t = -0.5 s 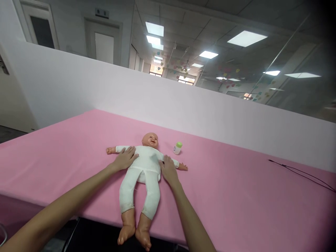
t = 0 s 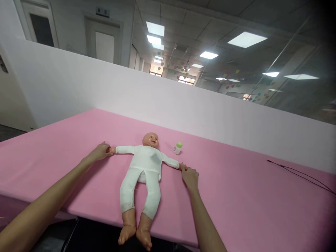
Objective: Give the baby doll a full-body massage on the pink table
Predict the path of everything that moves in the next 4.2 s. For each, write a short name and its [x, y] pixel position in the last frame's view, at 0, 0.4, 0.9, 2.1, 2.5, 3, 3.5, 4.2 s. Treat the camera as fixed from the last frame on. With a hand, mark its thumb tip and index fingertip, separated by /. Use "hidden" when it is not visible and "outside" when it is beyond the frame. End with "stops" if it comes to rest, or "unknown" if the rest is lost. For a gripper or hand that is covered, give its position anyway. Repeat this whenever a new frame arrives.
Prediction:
left hand: [114, 153]/[109, 152] [124, 138]/[123, 138] [142, 139]/[137, 140] [141, 138]/[136, 141] [127, 166]/[131, 163] [141, 136]/[138, 140] [134, 156]/[135, 153] [143, 137]/[138, 140]
right hand: [182, 164]/[184, 171] [176, 153]/[175, 153] [161, 146]/[162, 147] [162, 144]/[163, 149] [166, 177]/[163, 172] [164, 144]/[163, 147] [165, 165]/[162, 159] [163, 145]/[163, 148]

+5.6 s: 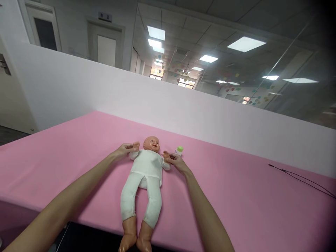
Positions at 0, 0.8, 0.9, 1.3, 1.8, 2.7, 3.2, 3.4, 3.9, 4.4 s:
left hand: [137, 150]/[137, 151] [123, 145]/[122, 141] [122, 145]/[118, 140] [114, 148]/[112, 152] [171, 142]/[175, 148] unknown
right hand: [166, 159]/[164, 156] [179, 162]/[179, 159] [181, 162]/[182, 162] [184, 165]/[184, 169] [182, 155]/[183, 149] [157, 148]/[161, 135] [140, 155]/[148, 139] [136, 165]/[143, 146] [147, 166]/[148, 155] [148, 170]/[154, 158]

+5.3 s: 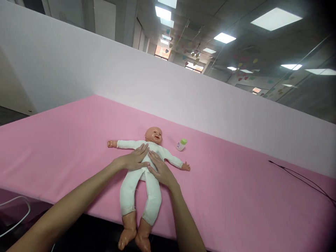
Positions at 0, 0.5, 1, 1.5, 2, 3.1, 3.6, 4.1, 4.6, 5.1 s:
left hand: [150, 164]/[149, 147] [150, 152]/[148, 142] [153, 167]/[156, 149] [149, 152]/[142, 141] [154, 161]/[157, 149] unknown
right hand: [148, 166]/[148, 152] [152, 156]/[154, 145] [149, 164]/[148, 152] [157, 156]/[159, 148] [150, 160]/[148, 151] unknown

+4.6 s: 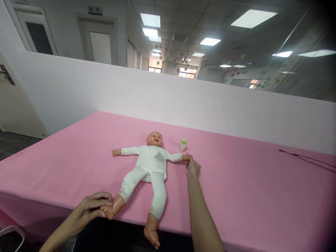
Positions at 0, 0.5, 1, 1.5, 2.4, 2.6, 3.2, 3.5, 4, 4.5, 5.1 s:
left hand: [109, 209]/[112, 209] [142, 166]/[145, 164] [111, 216]/[116, 210] [146, 164]/[148, 161] [138, 171]/[139, 166] [144, 162]/[146, 160] [124, 206]/[126, 201] [146, 162]/[148, 161] [117, 220]/[121, 217] [146, 162]/[148, 161] [116, 217]/[120, 208]
right hand: [187, 153]/[188, 159] [163, 154]/[164, 159] [189, 152]/[189, 159] [161, 156]/[161, 158] [165, 154]/[166, 155] [159, 158]/[161, 158] [186, 149]/[185, 153] [159, 157]/[162, 159] [190, 153]/[189, 160] [159, 158]/[162, 159] [189, 153]/[188, 159]

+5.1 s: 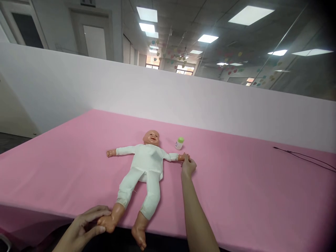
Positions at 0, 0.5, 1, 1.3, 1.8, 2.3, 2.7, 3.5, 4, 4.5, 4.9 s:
left hand: [107, 223]/[113, 213] [140, 163]/[141, 160] [116, 226]/[118, 217] [116, 239]/[120, 226] [122, 154]/[119, 152] [121, 146]/[118, 146] [142, 143]/[141, 143] [124, 139]/[124, 142] [142, 147]/[142, 146] [125, 138]/[125, 141] [145, 151]/[144, 152]
right hand: [185, 152]/[185, 158] [160, 154]/[161, 158] [187, 155]/[185, 161] [186, 156]/[188, 156] unknown

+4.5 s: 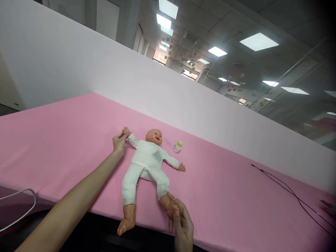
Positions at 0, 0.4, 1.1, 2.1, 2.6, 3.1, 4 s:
left hand: [130, 131]/[129, 135] [148, 149]/[146, 149] [135, 135]/[134, 138] [134, 136]/[133, 139] [140, 140]/[139, 142] [130, 133]/[129, 139] [127, 132]/[125, 139]
right hand: [174, 207]/[170, 197] [152, 162]/[149, 159] [169, 197]/[165, 189] [163, 199]/[159, 189] [162, 171]/[158, 165] [165, 200]/[161, 191] [167, 213]/[163, 202]

